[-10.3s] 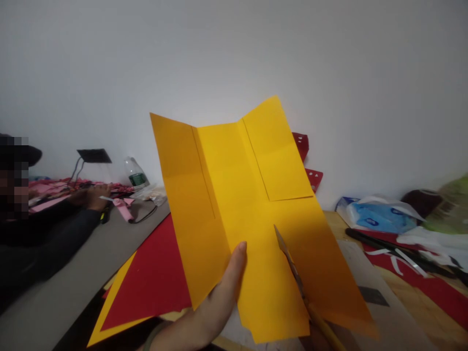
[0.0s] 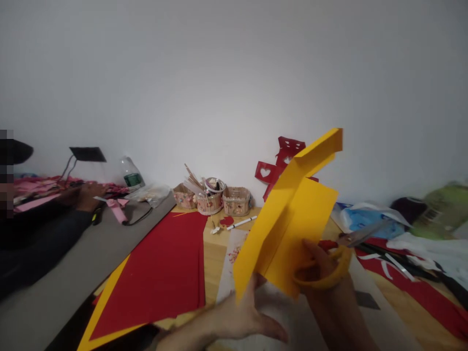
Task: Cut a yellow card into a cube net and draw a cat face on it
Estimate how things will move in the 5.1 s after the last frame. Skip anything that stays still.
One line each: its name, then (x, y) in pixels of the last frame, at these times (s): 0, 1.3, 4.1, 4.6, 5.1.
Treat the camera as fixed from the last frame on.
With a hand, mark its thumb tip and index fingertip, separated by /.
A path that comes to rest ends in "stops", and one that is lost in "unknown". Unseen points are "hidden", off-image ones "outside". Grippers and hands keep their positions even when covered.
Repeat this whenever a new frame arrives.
large yellow card: (289, 222) (244, 194) (270, 193) hidden hidden
yellow-handled scissors: hidden (307, 254) (313, 247) stops
left hand: (281, 319)/(276, 262) (225, 180)/(222, 180) (236, 191)/(231, 194) unknown

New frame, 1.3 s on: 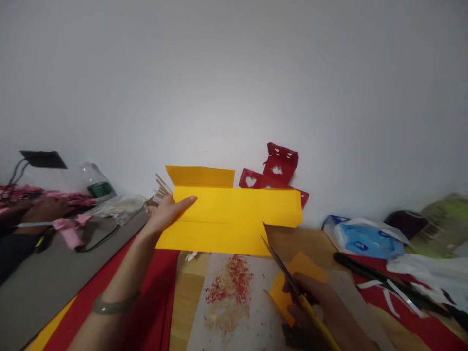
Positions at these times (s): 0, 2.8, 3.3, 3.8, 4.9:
large yellow card: (223, 213) (253, 213) hidden hidden (256, 209)
yellow-handled scissors: (298, 294) (306, 288) (305, 286) stops
left hand: (198, 197)/(198, 195) (210, 213)/(204, 216) unknown
right hand: (286, 302)/(288, 302) (295, 300)/(287, 303) (297, 296)/(286, 299) (294, 295)/(289, 301) (292, 297)/(304, 314)

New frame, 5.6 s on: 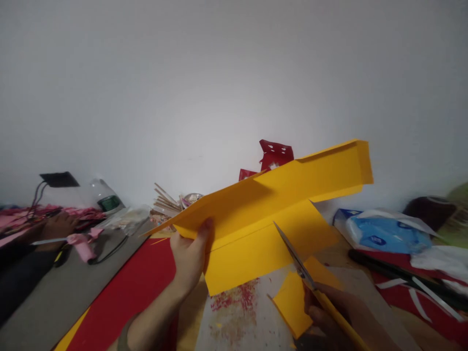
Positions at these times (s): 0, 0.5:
right hand: (297, 299)/(313, 319) (302, 300)/(303, 312)

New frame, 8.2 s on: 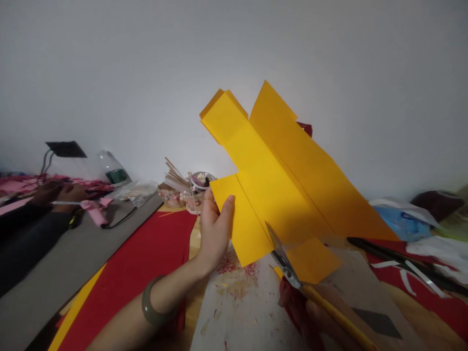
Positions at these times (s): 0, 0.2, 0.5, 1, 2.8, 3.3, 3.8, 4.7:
left hand: (233, 195)/(227, 183) (233, 194)/(228, 181) (233, 195)/(227, 182) (233, 194)/(226, 180) (231, 194)/(219, 174) (232, 194)/(220, 173) (232, 194)/(220, 174) (232, 194)/(224, 178)

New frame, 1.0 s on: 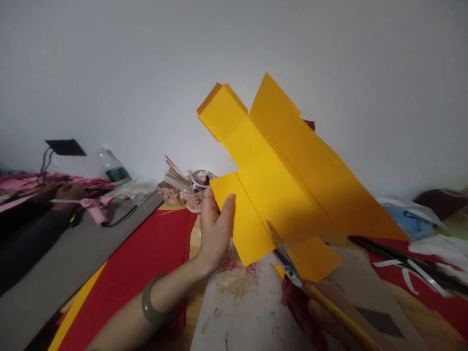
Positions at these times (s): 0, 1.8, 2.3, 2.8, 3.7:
left hand: (234, 192)/(227, 179) (232, 193)/(220, 172) (233, 192)/(221, 171) (233, 192)/(221, 173) (233, 192)/(224, 176)
right hand: (282, 297)/(282, 304) (294, 294)/(299, 311) unknown

